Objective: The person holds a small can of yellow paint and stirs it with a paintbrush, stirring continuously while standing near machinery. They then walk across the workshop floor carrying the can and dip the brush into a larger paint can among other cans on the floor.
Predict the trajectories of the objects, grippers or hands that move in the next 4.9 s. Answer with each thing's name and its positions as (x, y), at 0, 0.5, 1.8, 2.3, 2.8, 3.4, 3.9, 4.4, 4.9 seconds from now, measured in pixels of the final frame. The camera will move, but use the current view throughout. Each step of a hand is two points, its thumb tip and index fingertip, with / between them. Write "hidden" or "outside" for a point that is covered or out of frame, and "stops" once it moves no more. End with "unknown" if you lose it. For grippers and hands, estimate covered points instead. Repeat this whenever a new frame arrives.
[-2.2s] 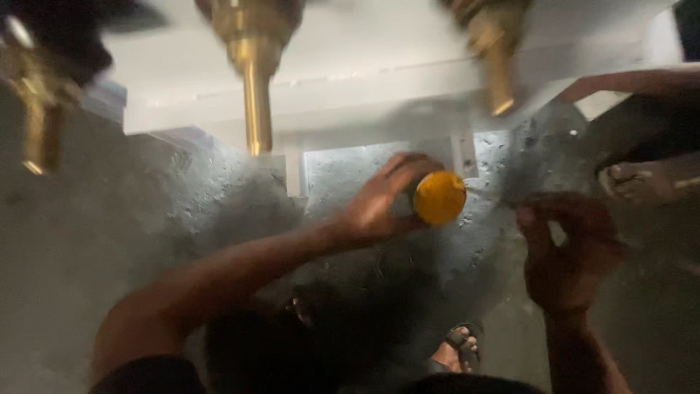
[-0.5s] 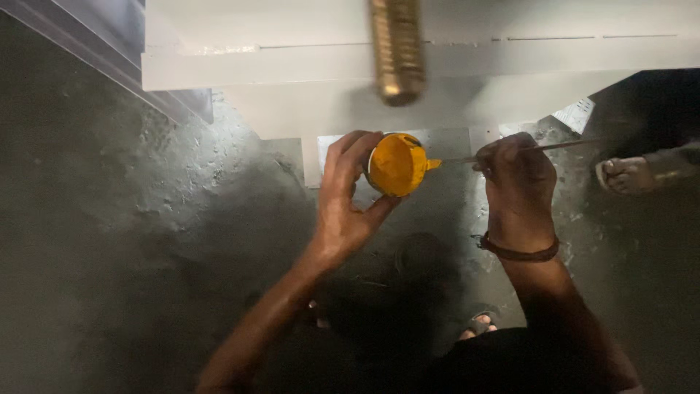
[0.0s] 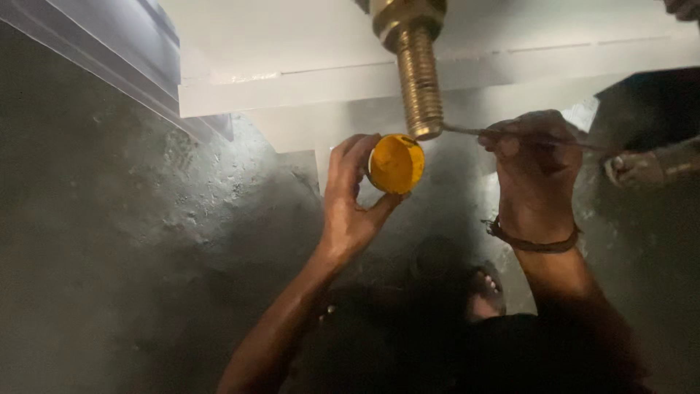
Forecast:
small can of yellow paint: (395, 164) (411, 159) (410, 173) stops
thin brown paintbrush: (523, 138) (545, 84) (521, 80) (514, 73) (521, 74) (518, 75) (513, 74) (510, 77) (497, 85)
left hand: (406, 193)/(381, 137) (420, 185)/(397, 136) (419, 197)/(399, 151) stops
right hand: (504, 144)/(511, 136) (539, 82)/(543, 81) (493, 49)/(511, 45) (479, 40)/(500, 38) (491, 41)/(508, 38) (487, 46)/(501, 42) (487, 45)/(501, 43) (485, 48)/(499, 48) (474, 58)/(492, 58)

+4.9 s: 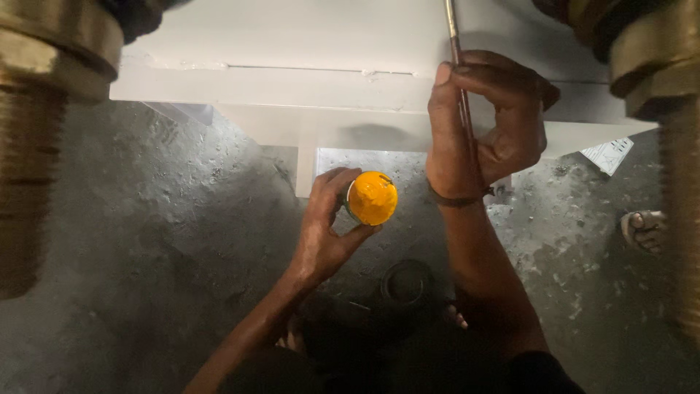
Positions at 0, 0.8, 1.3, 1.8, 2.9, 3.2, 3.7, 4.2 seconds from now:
small can of yellow paint: (372, 198) (373, 198) (373, 198) (368, 199) (363, 199) (361, 202) (347, 197) (344, 200)
thin brown paintbrush: (465, 115) (504, 116) (492, 114) (503, 122) (487, 246) (451, 236) (465, 210) (527, 149)
left hand: (378, 228)/(363, 172) (379, 228)/(365, 173) (378, 227)/(365, 173) (374, 227)/(358, 173) (369, 228)/(350, 171) (367, 231)/(348, 174) (356, 229)/(335, 172) (352, 229)/(333, 177)
right hand: (442, 76)/(460, 79) (481, 67)/(500, 66) (470, 71)/(485, 73) (479, 82)/(489, 82) (415, 222)/(423, 215) (387, 224)/(389, 215) (441, 196)/(449, 196) (498, 84)/(531, 78)

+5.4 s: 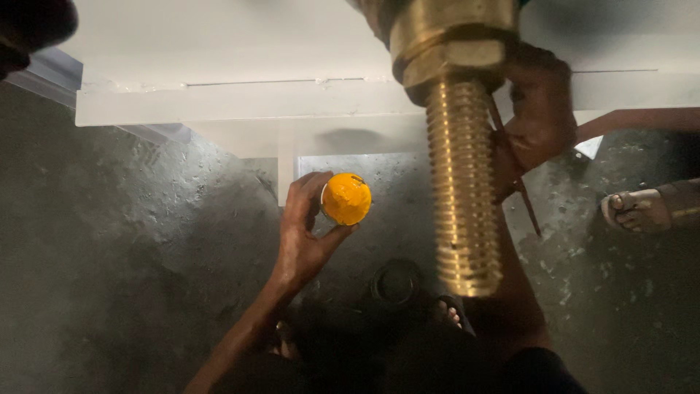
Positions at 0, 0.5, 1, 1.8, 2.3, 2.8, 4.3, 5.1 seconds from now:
thin brown paintbrush: (502, 131) (497, 148) (494, 132) (496, 124) (476, 122) (463, 163) (524, 131) (522, 139)
right hand: (452, 77)/(481, 60) (446, 76)/(476, 61) (456, 72)/(487, 60) (452, 63)/(483, 50) (444, 63)/(465, 56) (446, 160)/(458, 155) (498, 77)/(516, 84) (501, 94)/(519, 95)

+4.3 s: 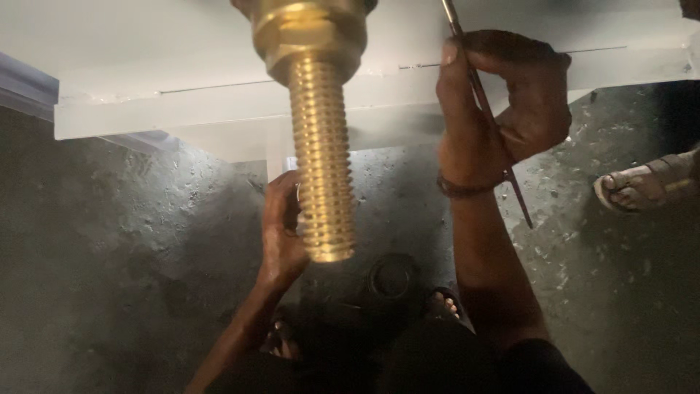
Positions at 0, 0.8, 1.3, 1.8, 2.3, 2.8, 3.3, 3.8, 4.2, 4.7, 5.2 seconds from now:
thin brown paintbrush: (485, 107) (484, 116) (454, 197) (493, 117) (488, 98) (456, 161) (427, 214) (406, 213) (406, 214) (496, 108) (489, 91)
left hand: (344, 223)/(309, 174) (345, 224)/(315, 174) (339, 221)/(314, 172) (333, 221)/(309, 175) (335, 222)/(308, 175) (334, 221)/(307, 175) stops
right hand: (455, 54)/(472, 60) (460, 71)/(477, 71) (414, 178)/(424, 164) (464, 59)/(485, 57) (461, 36)/(481, 36) (434, 131)/(443, 124) (361, 212)/(365, 204) (349, 211)/(350, 202) (363, 211)/(358, 202) (476, 77)/(493, 73) (451, 22)/(475, 20)

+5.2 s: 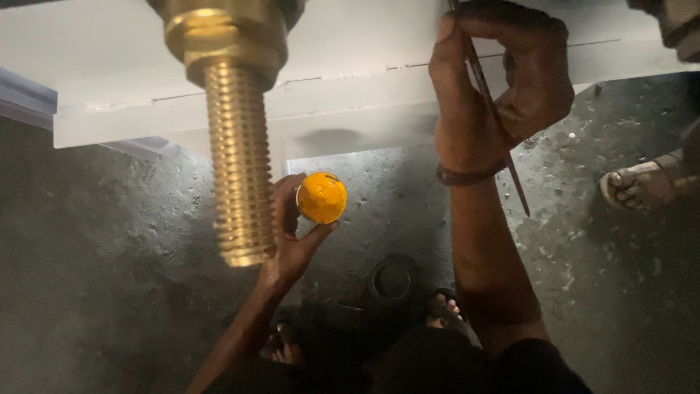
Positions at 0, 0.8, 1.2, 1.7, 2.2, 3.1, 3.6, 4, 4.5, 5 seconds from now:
thin brown paintbrush: (487, 98) (502, 92) (486, 101) (508, 102) (417, 208) (493, 188) (535, 120) (529, 105) (510, 111) (509, 113)
right hand: (446, 31)/(470, 28) (467, 23)/(488, 15) (456, 44)/(477, 44) (481, 38)/(498, 37) (389, 204)/(395, 197) (463, 163)/(470, 161) (505, 56)/(525, 47) (496, 30)/(515, 24) (483, 47)/(501, 40) (481, 51)/(499, 44)

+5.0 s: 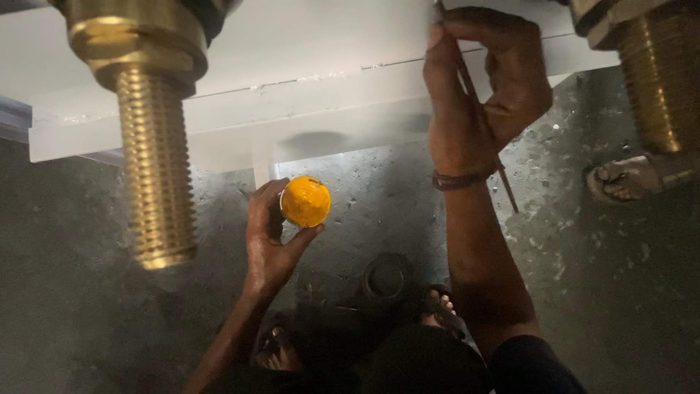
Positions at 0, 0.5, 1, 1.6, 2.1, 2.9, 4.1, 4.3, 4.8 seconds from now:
small can of yellow paint: (305, 201) (305, 203) (305, 203) (307, 204) (307, 205) (304, 205) outside outside hidden
thin brown paintbrush: (471, 96) (477, 97) (485, 99) (484, 105) (479, 99) (484, 113) (340, 220) (332, 248) hidden
left hand: (320, 229)/(287, 183) (320, 229)/(289, 185) (320, 230)/(288, 185) (322, 230)/(290, 185) (320, 231)/(290, 185) (320, 231)/(288, 186) outside outside unknown
right hand: (440, 37)/(456, 29) (441, 35)/(455, 29) (446, 35)/(463, 35) (447, 47)/(465, 41) (437, 29)/(452, 34) (446, 65)/(464, 60) (344, 226)/(339, 217) (336, 267)/(333, 259) outside

